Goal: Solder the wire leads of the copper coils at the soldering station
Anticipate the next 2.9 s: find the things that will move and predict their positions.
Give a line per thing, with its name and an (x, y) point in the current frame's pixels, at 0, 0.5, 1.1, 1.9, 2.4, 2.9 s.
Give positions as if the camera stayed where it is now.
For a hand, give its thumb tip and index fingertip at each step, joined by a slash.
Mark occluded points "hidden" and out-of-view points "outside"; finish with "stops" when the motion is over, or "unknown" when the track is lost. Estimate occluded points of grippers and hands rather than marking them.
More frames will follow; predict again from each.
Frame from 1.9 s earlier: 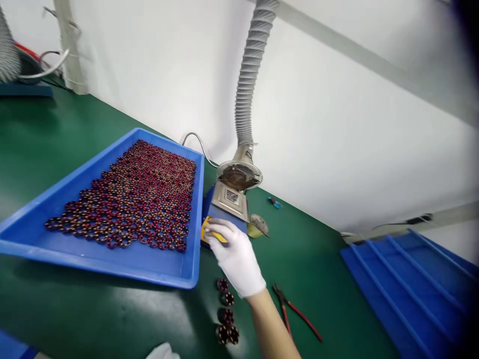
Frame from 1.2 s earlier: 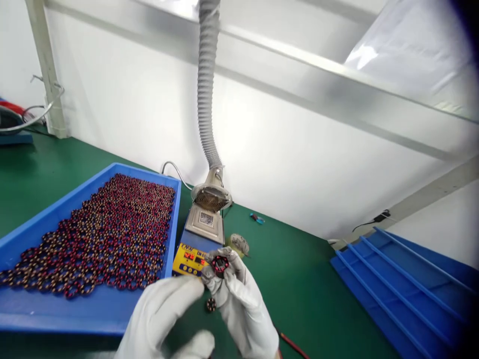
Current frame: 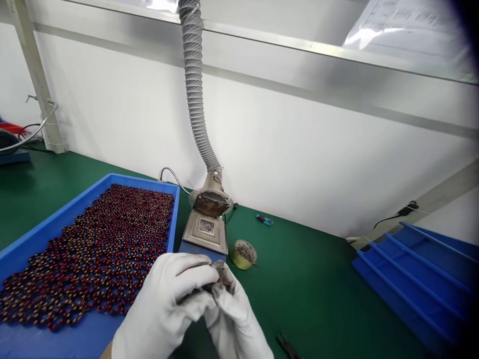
copper-wound ring coil: (216, 286) (205, 285) (197, 287) (197, 293) (191, 281) (198, 283)
left hand: (206, 292)/(218, 275) (203, 300)/(216, 267) (201, 283)/(207, 281) (181, 258)/(184, 265) (180, 280)/(178, 276) (178, 254)/(181, 252)
right hand: (213, 283)/(214, 264) (220, 282)/(214, 273) (208, 285)/(206, 266) (214, 289)/(206, 275) (209, 286)/(210, 268) (196, 291)/(206, 301)

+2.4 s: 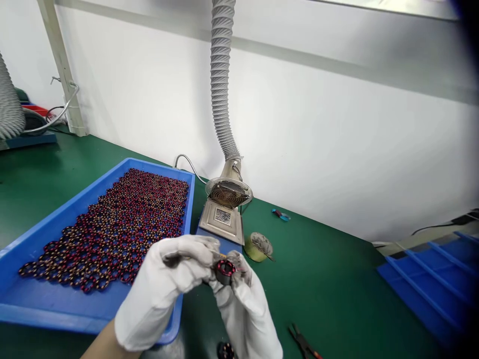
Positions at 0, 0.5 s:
left hand: (207, 267)/(207, 263) (205, 241)/(207, 239)
right hand: (233, 275)/(233, 258) (218, 278)/(232, 289)

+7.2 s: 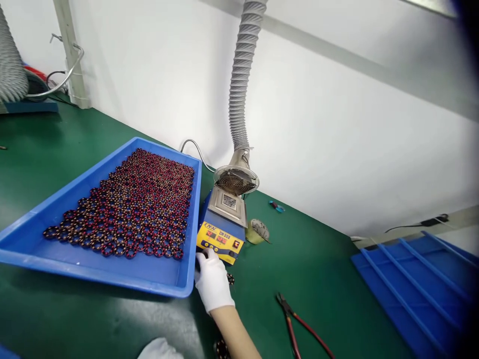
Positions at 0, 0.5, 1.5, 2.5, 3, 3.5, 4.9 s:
copper-wound ring coil: (201, 259) (269, 244) (260, 250) (262, 242) (262, 247) (256, 243) (250, 251)
right hand: (196, 268)/(192, 259) (280, 259)/(265, 232) (256, 255)/(265, 244) (266, 249)/(255, 234) (272, 247)/(261, 236) (266, 248)/(249, 232) (262, 248)/(250, 233)

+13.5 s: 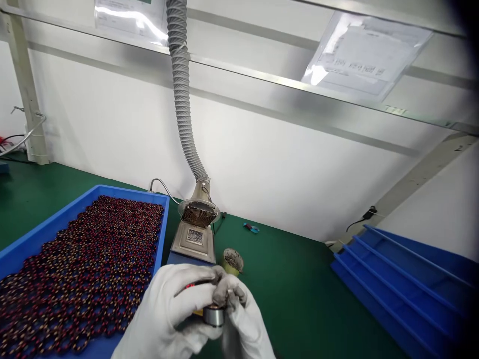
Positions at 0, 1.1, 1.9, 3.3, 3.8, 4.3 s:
copper-wound ring coil: (214, 313) (198, 307) (195, 287) (198, 288) (196, 292) (198, 297)
left hand: (218, 320)/(224, 295) (196, 303)/(201, 302) (187, 295)/(195, 281) (180, 288)/(187, 272) (182, 297)/(189, 281) (152, 264)/(153, 263)
right hand: (233, 297)/(219, 301) (220, 305)/(208, 308) (205, 287)/(200, 274) (208, 292)/(198, 273) (207, 295)/(200, 274) (204, 296)/(198, 281)

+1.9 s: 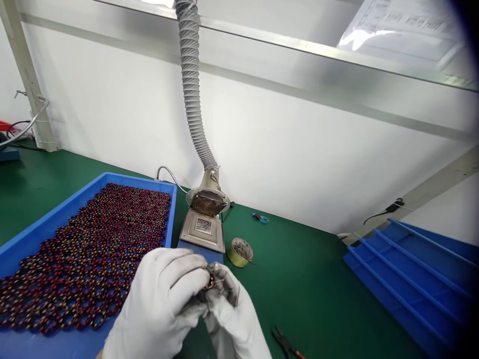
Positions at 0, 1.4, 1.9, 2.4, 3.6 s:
left hand: (200, 290)/(209, 277) (192, 283)/(199, 267) (195, 292)/(203, 276) (162, 259)/(163, 257) (203, 280)/(202, 262)
right hand: (219, 283)/(213, 267) (223, 287)/(211, 266) (222, 292)/(213, 267) (217, 290)/(209, 273) (195, 301)/(217, 303)

